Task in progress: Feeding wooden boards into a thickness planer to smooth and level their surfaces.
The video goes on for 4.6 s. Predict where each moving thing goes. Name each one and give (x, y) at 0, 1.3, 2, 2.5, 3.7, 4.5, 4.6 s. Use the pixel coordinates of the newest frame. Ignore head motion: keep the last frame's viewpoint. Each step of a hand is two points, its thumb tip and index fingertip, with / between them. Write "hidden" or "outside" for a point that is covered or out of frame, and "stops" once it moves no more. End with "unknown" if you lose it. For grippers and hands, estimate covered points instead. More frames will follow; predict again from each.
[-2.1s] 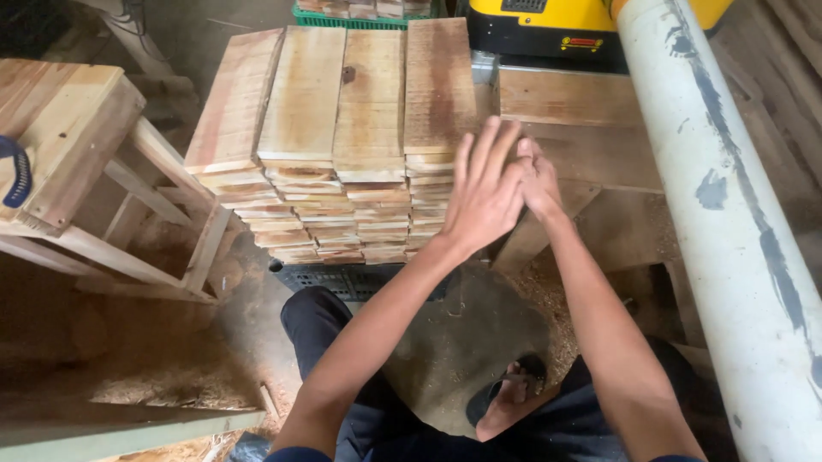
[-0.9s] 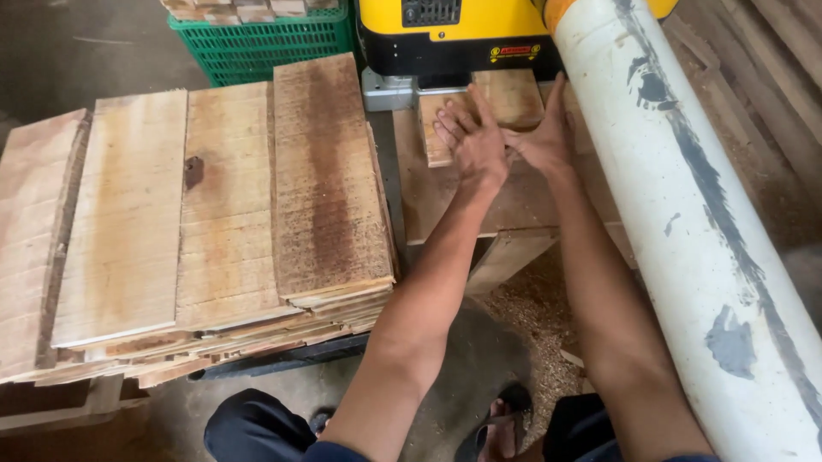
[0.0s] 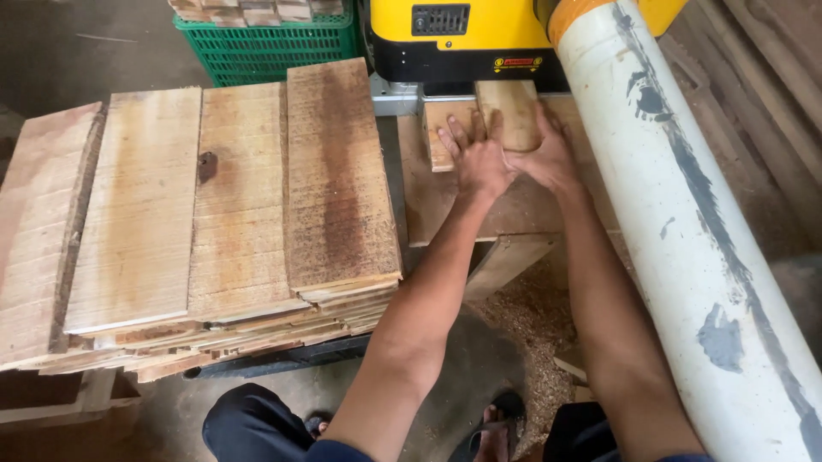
pale wooden board with wavy grain: (509, 113) (514, 237) (228, 177) (233, 183) (223, 174) stops
left hand: (516, 171)/(496, 111) (516, 328)/(500, 272) (278, 313)/(228, 243) (255, 270)/(236, 213) (238, 278)/(193, 233) (214, 293)/(194, 260) (217, 291)/(198, 254)
right hand: (503, 160)/(536, 98) (489, 330)/(537, 265) (241, 332)/(241, 246) (192, 319)/(221, 243) (219, 308)/(211, 237) (223, 315)/(219, 247) (222, 314)/(219, 250)

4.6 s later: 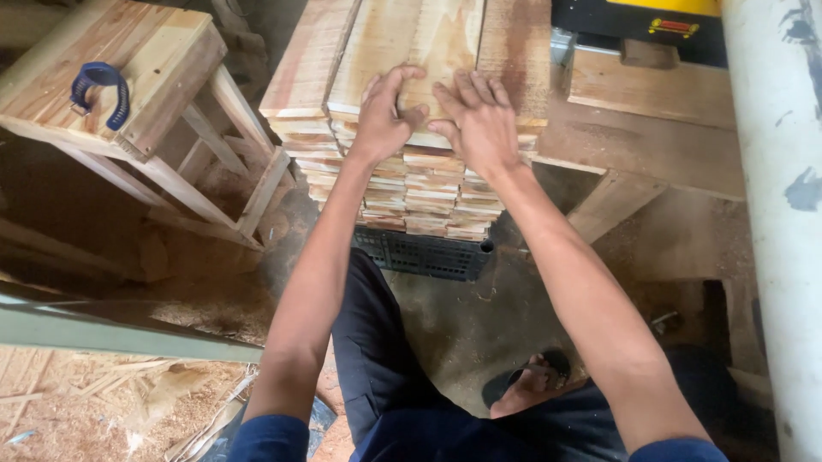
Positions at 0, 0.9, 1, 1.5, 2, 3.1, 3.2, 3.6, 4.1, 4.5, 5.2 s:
dark brown wooden board: (649, 54) (649, 54) (649, 54) (641, 67) (638, 67) (617, 133) (616, 149) (616, 76) (387, 47) (361, 58) (371, 46)
left hand: (425, 111)/(426, 80) (640, 126)/(629, 95) (637, 102)/(615, 74) (659, 95)/(607, 61) (635, 117)/(616, 57) (596, 155)/(580, 154) (596, 170)/(575, 164) (593, 120)/(574, 100) (373, 65)/(373, 62) (342, 71)/(345, 81) (376, 110)/(372, 85)
right hand: (423, 127)/(432, 87) (639, 122)/(661, 119) (635, 99)/(675, 96) (638, 94)/(696, 53) (628, 97)/(659, 65) (623, 169)/(640, 173) (623, 182)/(644, 184) (626, 137)/(633, 119) (415, 69)/(432, 55) (347, 105)/(377, 87) (385, 125)/(389, 119)

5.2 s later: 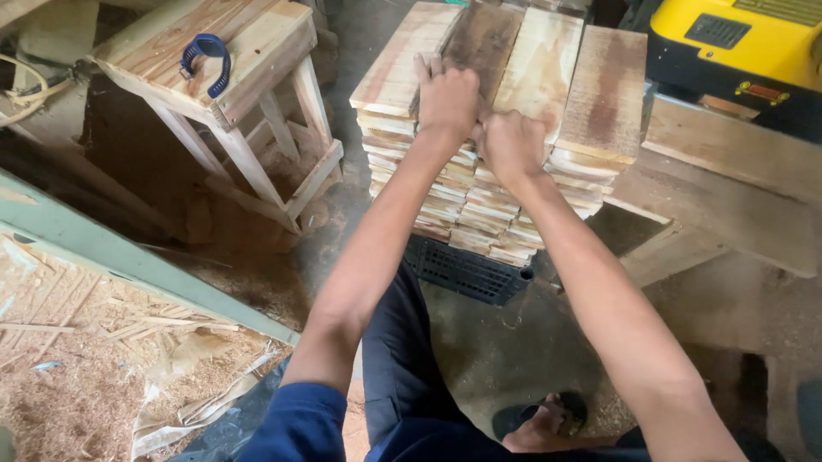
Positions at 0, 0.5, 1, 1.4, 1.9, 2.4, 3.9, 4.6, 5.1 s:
orange-tinted wooden board: (728, 108) (728, 108) (728, 108) (728, 108) (738, 127) (728, 132) (734, 183) (478, 51) (426, 41)
left hand: (468, 115)/(467, 91) (588, 124)/(572, 91) (704, 221)/(702, 198) (720, 167)/(695, 138) (744, 163)/(704, 114) (717, 180)/(712, 128) (709, 199)/(694, 199) (434, 65)/(450, 78) (380, 59)/(390, 82)
right hand: (476, 130)/(479, 125) (612, 142)/(610, 131) (689, 207)/(691, 205) (719, 168)/(765, 166) (744, 158)/(800, 127) (723, 169)/(763, 135) (742, 237)/(766, 221) (474, 104)/(522, 72) (409, 95)/(450, 61)

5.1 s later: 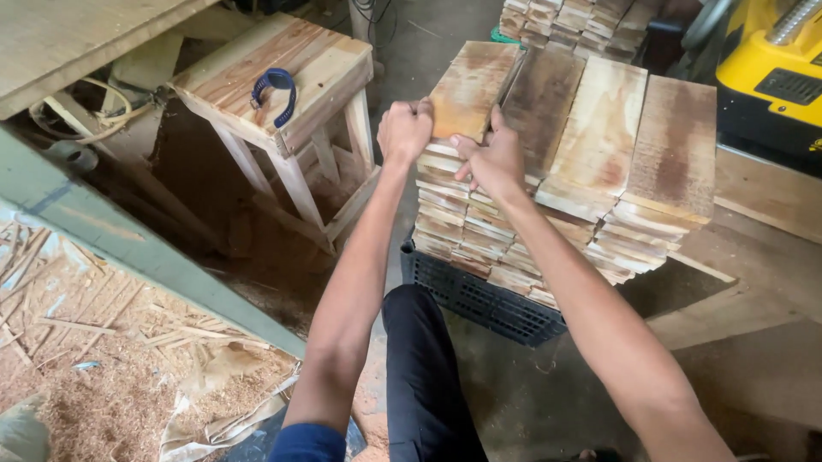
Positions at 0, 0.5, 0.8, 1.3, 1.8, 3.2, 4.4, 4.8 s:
plain beige wooden board: hidden hidden hidden hidden outside (805, 201) (797, 155) (552, 112)
left hand: (425, 105)/(432, 126) (429, 111)/(434, 103) (429, 110)/(436, 105) (637, 197)/(625, 189) (772, 287)/(765, 266) (789, 243)/(759, 198) (740, 181)/(738, 192) (538, 117)/(531, 138)
right hand: (452, 143)/(495, 110) (443, 154)/(456, 140) (448, 162)/(455, 134) (570, 275)/(568, 277) (766, 272)/(771, 264) (751, 261)/outside (787, 205)/(756, 211) (532, 182)/(582, 124)

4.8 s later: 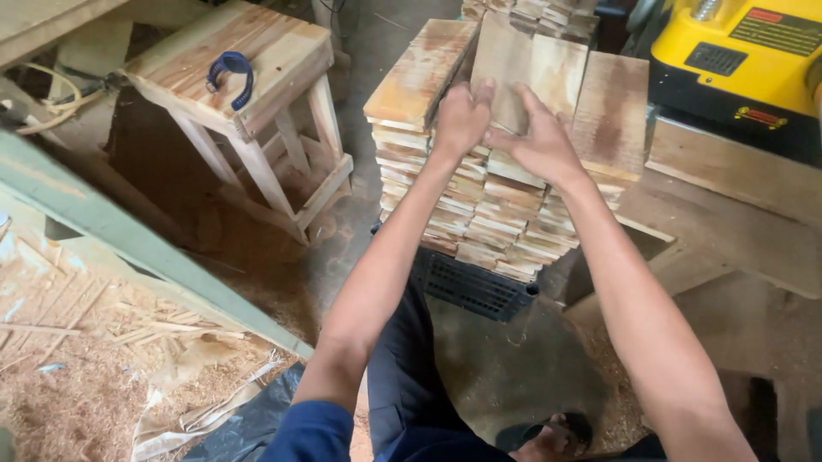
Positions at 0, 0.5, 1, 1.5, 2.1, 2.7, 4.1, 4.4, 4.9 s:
plain beige wooden board: (501, 74) (484, 65) stops
reddish-brown wooden board with a knot: hidden hidden hidden hidden hidden (767, 127) (767, 127) (770, 145) (755, 164)
left hand: (487, 78)/(484, 101) (454, 68)/(439, 92) (457, 77)/(444, 76) (475, 105)/(462, 81) (490, 119)/(473, 105) (694, 265)/(690, 242) (712, 210)/(697, 146) (706, 220)/(700, 156) (697, 240)/(683, 186)
right hand: (481, 135)/(525, 81) (449, 129)/(483, 91) (454, 123)/(483, 85) (462, 126)/(490, 87) (492, 174)/(513, 125) (676, 252)/(696, 240) (736, 184)/(791, 174) (734, 203)/(782, 190) (737, 211)/(751, 220)

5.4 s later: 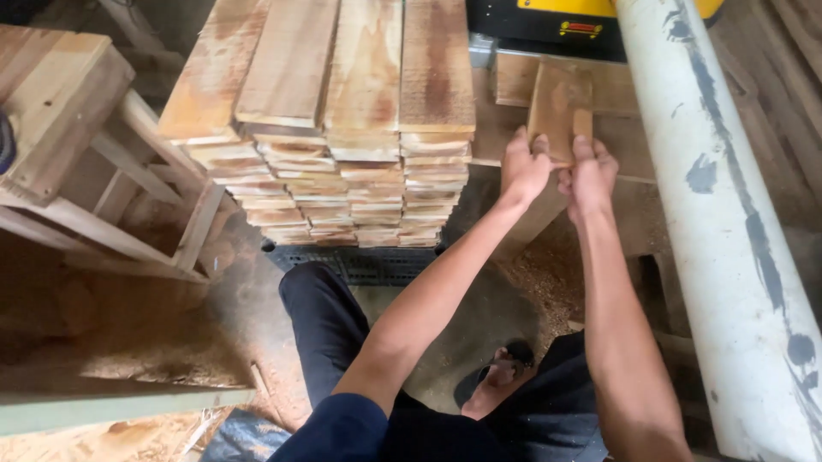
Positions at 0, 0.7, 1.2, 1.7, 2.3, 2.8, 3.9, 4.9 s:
reddish-brown wooden board with a knot: (560, 113) (375, 39) (356, 47) (362, 42) (369, 53) stops
golden-brown wooden board: hidden hidden hidden hidden hidden hidden (570, 59) (576, 78)
left hand: (542, 136)/(530, 124) (368, 71)/(375, 71) (344, 60)/(332, 72) (375, 73)/(359, 52) (373, 77)/(355, 55) (371, 79)/(354, 57) (561, 148)/(560, 115) (586, 119)/(550, 58)
right hand: (581, 137)/(573, 135) (415, 60)/(422, 58) (347, 107)/(407, 60) (343, 117)/(383, 49) (399, 157)/(407, 97) (413, 170)/(416, 110) (542, 114)/(584, 101) (557, 107)/(605, 69)

